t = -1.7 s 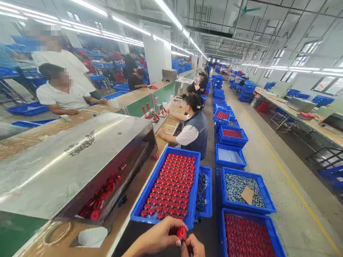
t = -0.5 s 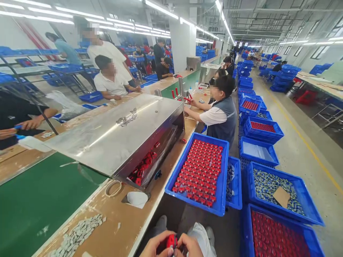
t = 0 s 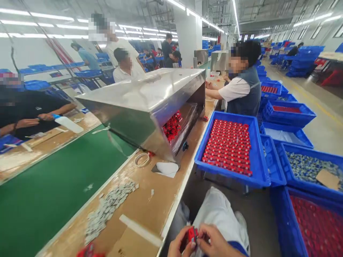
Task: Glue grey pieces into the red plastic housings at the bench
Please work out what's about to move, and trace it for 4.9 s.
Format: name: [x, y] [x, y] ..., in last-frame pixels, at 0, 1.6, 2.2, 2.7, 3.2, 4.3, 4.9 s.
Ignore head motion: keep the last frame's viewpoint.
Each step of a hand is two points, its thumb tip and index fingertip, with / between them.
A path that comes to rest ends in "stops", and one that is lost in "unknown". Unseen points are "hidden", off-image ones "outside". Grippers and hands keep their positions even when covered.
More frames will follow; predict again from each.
red plastic housing: [192, 235] hidden [191, 131] hidden hidden hidden hidden
right hand: [194, 237]/[198, 240] [198, 121]/[200, 119] [173, 190]/[174, 191] [164, 195]/[166, 193] [166, 194]/[168, 190] outside outside/[133, 255]

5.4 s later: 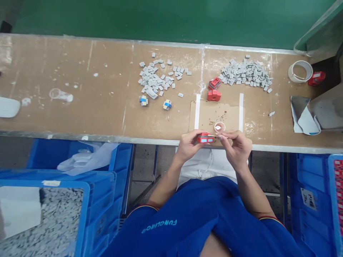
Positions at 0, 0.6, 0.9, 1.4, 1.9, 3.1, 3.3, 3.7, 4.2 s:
red plastic housing: [205, 138] [205, 138] [204, 138] [204, 139] [203, 140] [211, 148] [210, 149] [213, 153] [214, 149]
thin glue applicator stick: [217, 136] [218, 135] [223, 127] stops
small grey plastic piece: hidden hidden hidden hidden [242, 93] [217, 147] [217, 148] [220, 155] [220, 151]
left hand: [210, 143]/[208, 134] [210, 144]/[208, 135] [209, 144]/[207, 134] [207, 144]/[207, 132] [206, 145]/[207, 133] [216, 153]/[217, 139] [216, 154]/[218, 140] [216, 160]/[222, 144] [218, 159]/[222, 143]
right hand: [219, 137]/[221, 139] [224, 135]/[226, 137] [224, 130]/[223, 128] [240, 84]/[236, 83] [244, 91]/[239, 91] [220, 148]/[220, 155] [221, 150]/[217, 156] [222, 156]/[218, 157] [222, 154]/[216, 157]

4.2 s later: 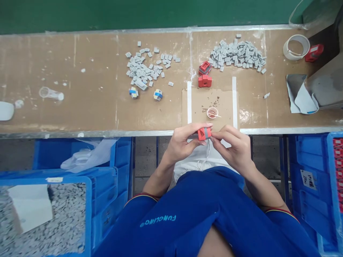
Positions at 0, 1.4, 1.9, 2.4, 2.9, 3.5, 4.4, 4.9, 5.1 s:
red plastic housing: [205, 133] [194, 136] [268, 131] hidden hidden hidden hidden hidden hidden
red plastic housing: [205, 81] [205, 81] [205, 81] [196, 90] [184, 102] [192, 124] [196, 125] stops
thin glue applicator stick: [216, 115] [216, 115] [216, 115] [216, 115] [216, 115] [213, 111] [205, 121] [202, 120] [205, 120]
left hand: [209, 142]/[212, 126] [197, 144]/[201, 126] [215, 100]/[219, 86] unknown
right hand: [213, 137]/[206, 140] [202, 139]/[201, 145] [273, 139]/[271, 146] outside [339, 123]/[329, 126] [216, 111]/[212, 113] [209, 121]/[211, 123] [204, 120]/[205, 124] [211, 119]/[212, 120]

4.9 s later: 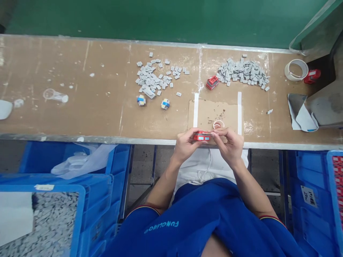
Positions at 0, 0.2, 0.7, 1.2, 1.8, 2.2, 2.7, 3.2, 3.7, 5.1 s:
red plastic housing: [202, 136] [201, 136] [200, 137] [200, 138] [196, 138] [205, 139] [209, 143] [207, 143] [208, 145] [204, 148]
thin glue applicator stick: [210, 133] [213, 133] [224, 125] stops
small grey plastic piece: hidden hidden hidden hidden [245, 109] [224, 140] [216, 143] [214, 143] [215, 146] hidden
left hand: [209, 144]/[204, 133] [208, 143]/[203, 133] [207, 143]/[202, 132] [204, 145]/[203, 133] [198, 148]/[196, 129] [207, 149]/[207, 133] [213, 153]/[212, 135] [212, 151]/[213, 135] [212, 156]/[216, 137] [209, 160]/[214, 142]
right hand: [212, 134]/[213, 137] [219, 133]/[220, 134] [230, 109]/[227, 102] [233, 86]/[227, 88] [245, 109]/[244, 109] [226, 140]/[225, 139] [218, 143]/[217, 146] [216, 145]/[215, 155] [217, 150]/[212, 151] [212, 153]/[210, 156]

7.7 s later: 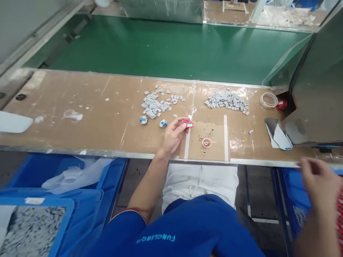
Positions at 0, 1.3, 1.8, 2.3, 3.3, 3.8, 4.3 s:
red plastic housing: [186, 124] [193, 150] [194, 149] [191, 149] [188, 153] [193, 159] [194, 162]
thin glue applicator stick: [211, 143] [205, 145] [200, 147] [209, 142] stops
small grey plastic piece: hidden hidden hidden hidden [209, 142] [198, 156] [200, 160]
left hand: [188, 123]/[188, 119] [197, 155]/[197, 146] [197, 155]/[197, 146] [195, 154]/[196, 145] [192, 157]/[195, 143] [197, 163]/[199, 150] [198, 166]/[201, 153]

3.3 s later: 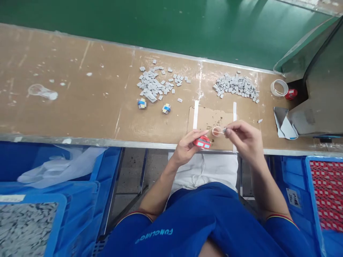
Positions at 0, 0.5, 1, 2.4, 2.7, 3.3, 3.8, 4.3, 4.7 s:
red plastic housing: [203, 143] [207, 149] [211, 152] [206, 150] [207, 152] [207, 151] [209, 151] [203, 150] [203, 149]
small grey plastic piece: [225, 131] [213, 147] [217, 151] [212, 149] [213, 152] [212, 153] [215, 152] hidden hidden
left hand: [204, 147]/[207, 132] [211, 153]/[212, 140] [213, 156]/[219, 143] [210, 156]/[209, 139] [211, 155]/[211, 142] [209, 159]/[210, 143] [212, 161]/[213, 145] [206, 160]/[206, 143] [205, 159]/[206, 144]
right hand: [226, 128]/[224, 130] [216, 147]/[215, 150] [220, 152]/[219, 156] [214, 151]/[212, 150] [216, 152]/[214, 158] [215, 155]/[210, 155] [216, 157]/[212, 159] [210, 156]/[206, 156] [209, 154]/[207, 160]

